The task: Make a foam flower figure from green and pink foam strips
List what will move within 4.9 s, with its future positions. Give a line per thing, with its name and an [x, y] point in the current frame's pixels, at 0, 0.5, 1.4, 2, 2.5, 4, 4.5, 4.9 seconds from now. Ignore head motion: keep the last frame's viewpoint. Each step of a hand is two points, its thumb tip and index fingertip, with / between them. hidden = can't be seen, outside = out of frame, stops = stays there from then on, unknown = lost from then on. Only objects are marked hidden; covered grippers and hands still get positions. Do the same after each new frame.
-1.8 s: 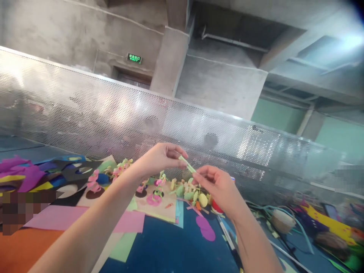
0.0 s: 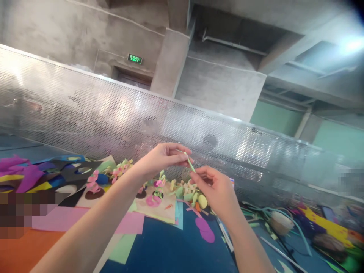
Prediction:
light green foam strip: [190, 162] [203, 199] [201, 262] [201, 266] [198, 259] stops
left hand: [189, 157]/[192, 156] [196, 200]/[198, 199] outside outside [202, 272]/[198, 272] stops
right hand: [194, 174]/[192, 178] [207, 200]/[203, 196] [204, 260]/[202, 270] [203, 264]/outside [268, 271]/outside outside outside outside

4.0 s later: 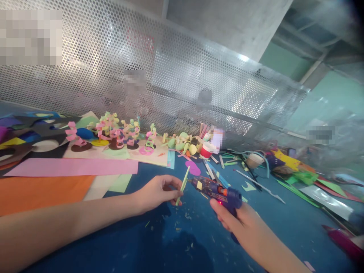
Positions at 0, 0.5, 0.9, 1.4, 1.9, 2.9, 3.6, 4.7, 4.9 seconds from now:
dark blue hot glue gun: [221, 195] [220, 197] [221, 194] [218, 194] [217, 195] [216, 202] [216, 202] [212, 211] [213, 205]
right hand: [212, 203]/[218, 218] [211, 203]/[219, 221] [212, 200]/[221, 219] [209, 200]/[210, 212] [209, 203]/[207, 212] [208, 210]/[202, 203] [208, 209]/[202, 204] [205, 218]/[199, 215] [206, 212]/[199, 210]

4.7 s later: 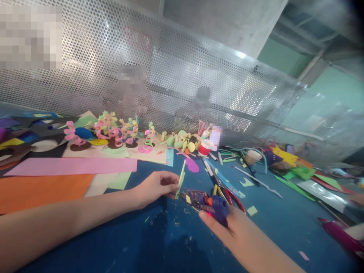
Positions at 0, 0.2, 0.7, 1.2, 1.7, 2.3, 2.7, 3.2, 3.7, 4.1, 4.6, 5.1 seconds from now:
dark blue hot glue gun: [209, 205] [209, 199] [212, 200] [211, 200] [211, 202] [213, 201] [211, 204] [219, 204] [269, 204] [261, 207] stops
right hand: [202, 212]/[197, 210] [203, 206]/[197, 205] [204, 209]/[203, 216] [204, 208]/[201, 212] [204, 209]/[200, 213] [205, 209]/[201, 208] [204, 211]/[201, 215] [213, 209]/[213, 221] [260, 203]/[266, 204] [199, 182]/[190, 178] [184, 179]/[179, 177] [190, 175]/[186, 175]

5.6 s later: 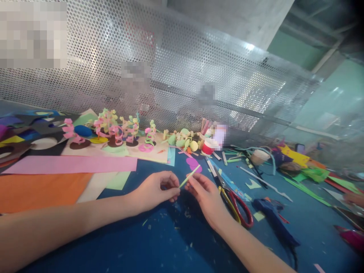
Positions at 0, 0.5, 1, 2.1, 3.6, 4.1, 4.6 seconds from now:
light green foam strip: [189, 178] [187, 180] [188, 181] [188, 181] [186, 187] [189, 185] [183, 181]
left hand: [181, 190]/[179, 189] [180, 189]/[181, 188] [182, 194]/[180, 193] [184, 194]/[177, 197] [182, 192]/[185, 200] [182, 193]/[183, 198] [179, 178]/[181, 178]
right hand: [191, 177]/[187, 177] [191, 177]/[188, 179] [191, 176]/[189, 179] [189, 178]/[186, 182] [188, 178]/[187, 190] [192, 175]/[190, 187] [192, 176]/[190, 196]

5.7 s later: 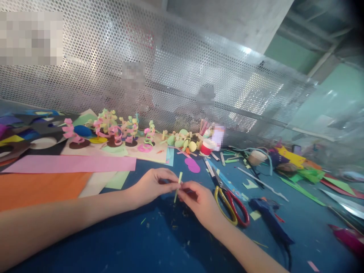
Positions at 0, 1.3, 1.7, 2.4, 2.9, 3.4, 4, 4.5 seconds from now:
light green foam strip: [178, 187] [182, 185] [181, 187] [183, 185] [183, 185] [181, 188] [187, 182] [187, 183]
left hand: [180, 185]/[182, 187] [182, 191]/[183, 191] [179, 193]/[182, 194] [182, 196]/[183, 195] [181, 192]/[184, 194] [181, 188]/[181, 195] [180, 195]/[184, 192] [178, 191]/[184, 191]
right hand: [180, 191]/[177, 192] [185, 182]/[182, 181] [185, 185]/[182, 184] [186, 184]/[182, 184] [187, 181]/[184, 180] [189, 179]/[184, 178] [187, 181]/[184, 182] [188, 181]/[186, 183]

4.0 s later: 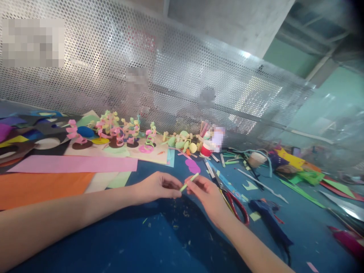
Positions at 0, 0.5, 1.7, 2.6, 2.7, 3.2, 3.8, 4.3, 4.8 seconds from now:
light green foam strip: [188, 183] [189, 184] [190, 181] [192, 179] [192, 179] [189, 184] [190, 186] [182, 188] [178, 190]
left hand: [182, 195]/[185, 192] [180, 191]/[185, 191] [181, 188]/[177, 190] [180, 187]/[178, 188] [181, 187]/[178, 189] [180, 191]/[179, 192] [183, 195]/[184, 198] [182, 192]/[187, 185] [182, 191]/[182, 194]
right hand: [188, 182]/[185, 182] [189, 181]/[187, 184] [192, 177]/[191, 179] [195, 176]/[194, 181] [195, 176]/[194, 182] [189, 181]/[189, 185] [188, 185]/[184, 187] [190, 181]/[183, 176] [189, 184]/[183, 181]

